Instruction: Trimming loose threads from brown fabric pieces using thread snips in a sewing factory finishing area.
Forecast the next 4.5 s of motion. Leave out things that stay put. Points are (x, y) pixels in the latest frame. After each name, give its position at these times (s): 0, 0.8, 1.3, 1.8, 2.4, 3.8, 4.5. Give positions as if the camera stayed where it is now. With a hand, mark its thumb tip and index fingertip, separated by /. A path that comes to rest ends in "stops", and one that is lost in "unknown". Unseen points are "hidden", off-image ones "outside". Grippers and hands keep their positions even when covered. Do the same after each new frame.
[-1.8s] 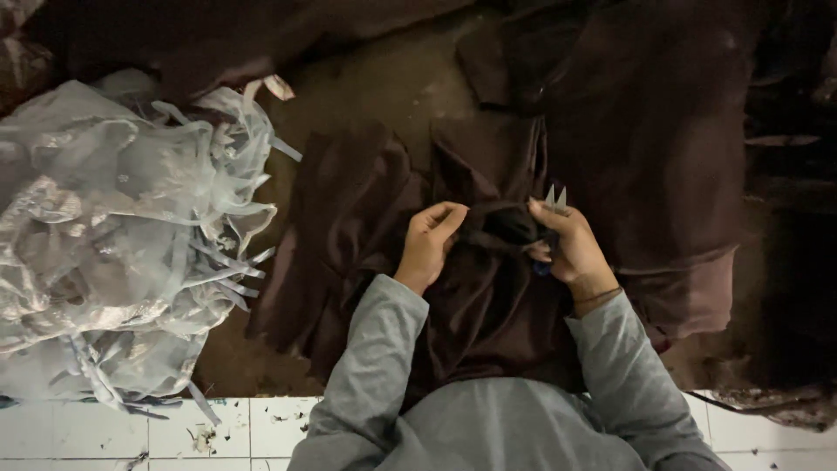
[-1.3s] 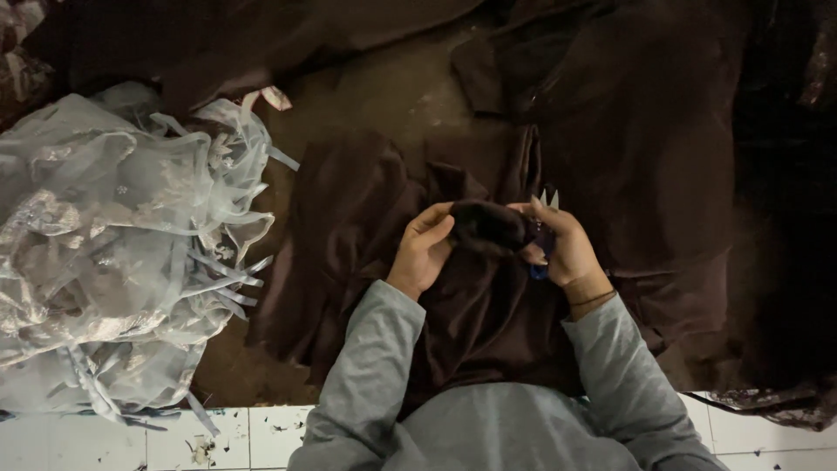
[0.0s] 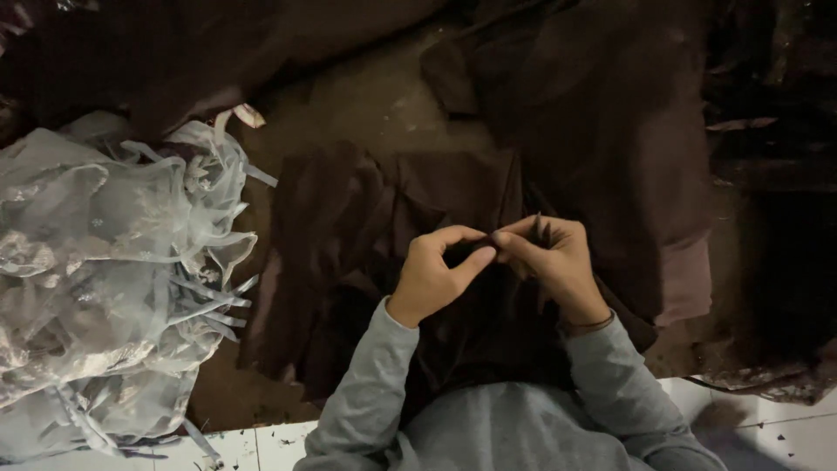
blue-handled thread snips: (540, 243) (526, 278) (525, 286) (526, 290) (535, 289) (533, 296) (548, 273)
left hand: (495, 251)/(487, 233) (495, 249)/(498, 232) (496, 275)/(500, 234) (495, 279)/(498, 242) (489, 281)/(493, 253) (495, 291)/(509, 269) (496, 285)/(506, 259)
right hand: (499, 237)/(502, 233) (516, 270)/(506, 265) (515, 282)/(512, 273) (510, 284)/(517, 279) (513, 297)/(518, 277) (510, 307)/(515, 293) (510, 311)/(515, 265)

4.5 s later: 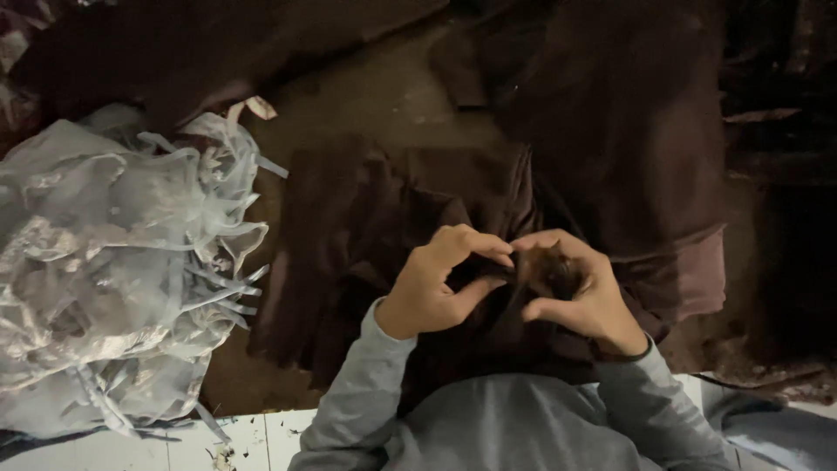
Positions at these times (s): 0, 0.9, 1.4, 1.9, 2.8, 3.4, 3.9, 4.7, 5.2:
blue-handled thread snips: (555, 266) (558, 232) (570, 231) (542, 238) (621, 199) (500, 260) (496, 275) (528, 256) (535, 261)
brown satin garment: (458, 290) (466, 288) (468, 287) (470, 291) (433, 288) (468, 289) (465, 288) (468, 292) (470, 296)
left hand: (501, 276)/(511, 250) (453, 240)/(449, 229) (416, 213)/(419, 213) (485, 247)/(479, 240) (218, 280)/(217, 278) (445, 278)/(395, 224) (376, 245)/(408, 238) (393, 246)/(397, 246) (408, 254)/(423, 259)
right hand: (516, 303)/(521, 257) (523, 223)/(526, 228) (537, 219)/(530, 215) (498, 270)/(529, 203) (593, 201)/(618, 181) (465, 249)/(480, 285) (483, 232)/(475, 259) (513, 237)/(503, 245) (531, 257)/(513, 268)

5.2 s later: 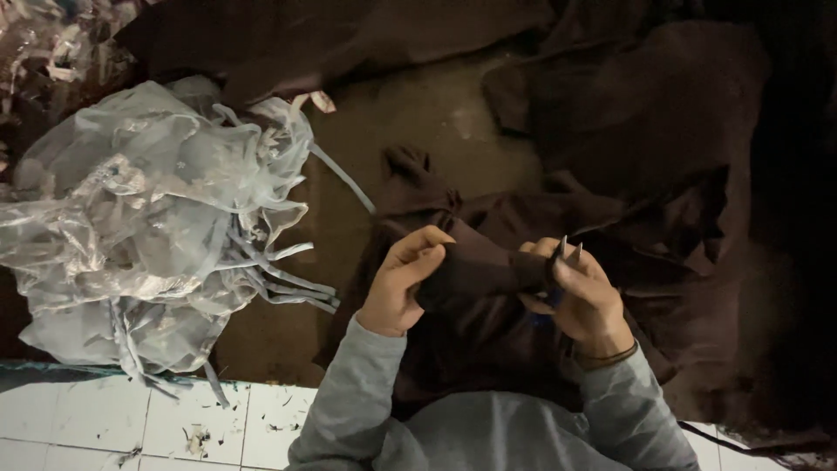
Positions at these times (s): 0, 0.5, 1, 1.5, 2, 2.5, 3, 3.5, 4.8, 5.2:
blue-handled thread snips: (560, 268) (551, 251) (552, 258) (551, 279) (547, 274) (552, 269) (559, 267) (563, 257) (553, 259) (555, 261)
brown satin garment: (494, 290) (488, 289) (491, 293) (491, 295) (490, 296) (494, 295) (494, 290) (502, 289) (511, 283) (513, 281)
left hand: (443, 244)/(455, 251) (428, 229)/(439, 228) (430, 239)/(442, 235) (427, 232)/(436, 227) (436, 248)/(429, 198) (430, 240)/(421, 193) (460, 240)/(435, 183) (516, 247)/(507, 240) (512, 255)/(510, 244) (508, 243)/(508, 233)
right hand: (557, 262)/(537, 273) (516, 255)/(513, 242) (524, 249)/(513, 240) (550, 261)/(536, 256) (545, 251)/(534, 257) (551, 244)/(539, 247) (548, 245)/(537, 247) (561, 217)/(526, 215) (527, 263)/(539, 239) (530, 268)/(546, 234)

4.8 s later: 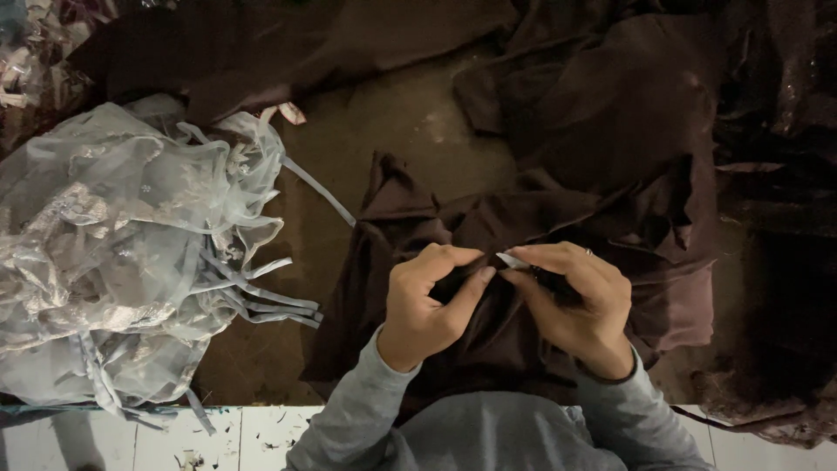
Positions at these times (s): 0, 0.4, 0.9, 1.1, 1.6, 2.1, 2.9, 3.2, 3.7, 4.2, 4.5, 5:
blue-handled thread snips: (530, 268) (532, 270) (525, 272) (526, 272) (546, 259) (571, 252) (539, 288) (542, 291) (568, 259) (530, 282) (558, 260) (563, 263)
left hand: (490, 266)/(487, 255) (484, 255)/(483, 245) (483, 262)/(492, 255) (487, 261)/(495, 253) (483, 263)/(498, 256) (493, 269)/(503, 260) (499, 287)/(506, 280) (506, 292)/(513, 290) (478, 272)/(482, 271) (468, 250)/(474, 253) (451, 263)/(453, 216) (456, 281)/(433, 183)
right hand: (504, 274)/(514, 249) (508, 278)/(521, 244) (501, 277)/(511, 247) (502, 276)/(512, 251) (526, 268)/(531, 242) (525, 249)/(527, 248) (521, 288)/(518, 275) (520, 293)/(520, 288) (569, 239)/(553, 238) (504, 288)/(501, 287) (529, 249)/(532, 256) (551, 233)/(539, 240)

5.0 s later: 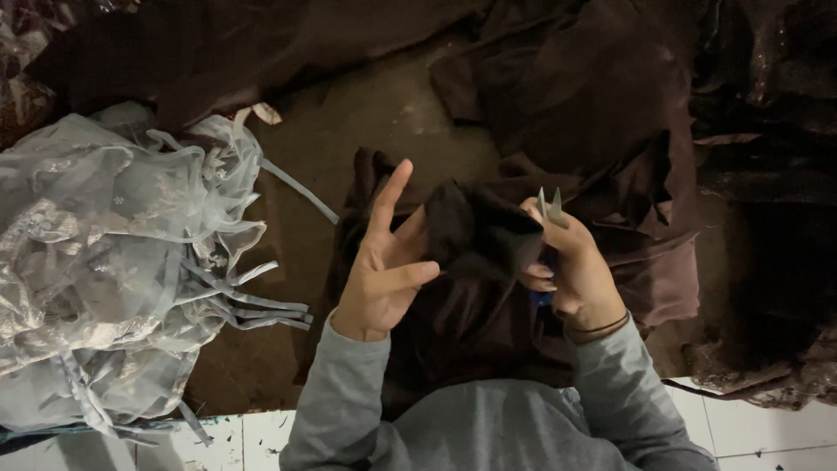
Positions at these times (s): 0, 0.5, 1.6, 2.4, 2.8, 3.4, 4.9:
blue-handled thread snips: (547, 243) (542, 247) (485, 291) (589, 242) (607, 239) (584, 205) (560, 230)
brown satin garment: (481, 283) (483, 287) (453, 275) (463, 293) (471, 286) (477, 265) (496, 259)
left hand: (440, 268)/(410, 170) (440, 261)/(401, 167) (343, 276)/(338, 258) (347, 202)/(341, 226) (360, 187)/(363, 210) (418, 215)/(408, 203) (494, 222)/(434, 158)
right hand: (533, 214)/(522, 222) (531, 219)/(523, 220) (453, 306)/(470, 296) (577, 244)/(564, 229) (600, 259)/(591, 242) (551, 217)/(548, 203) (553, 233)/(558, 167)

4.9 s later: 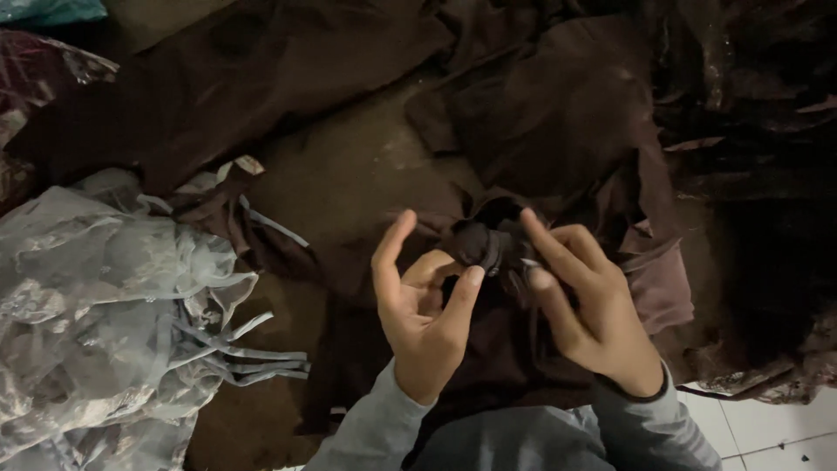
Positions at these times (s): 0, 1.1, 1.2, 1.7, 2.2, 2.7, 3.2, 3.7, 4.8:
blue-handled thread snips: (543, 272) (528, 278) (529, 277) (510, 255) (555, 236) (541, 240) (555, 230) (552, 241) (621, 104)
brown satin garment: (484, 307) (486, 313) (486, 315) (474, 324) (464, 319) (457, 319) (461, 313) (451, 322) (456, 272)
left hand: (478, 270)/(413, 215) (481, 284)/(380, 240) (478, 284)/(375, 238) (435, 301)/(445, 213) (403, 258)/(422, 234) (379, 246)/(400, 241) (375, 224)/(391, 214) (359, 222)/(365, 215) unknown
right hand: (536, 276)/(533, 211) (507, 286)/(517, 269) (511, 282)/(520, 266) (476, 280)/(459, 235) (515, 233)/(505, 232) (522, 238)/(511, 233) (522, 217)/(512, 207) (526, 233)/(524, 224) (645, 64)/(618, 97)

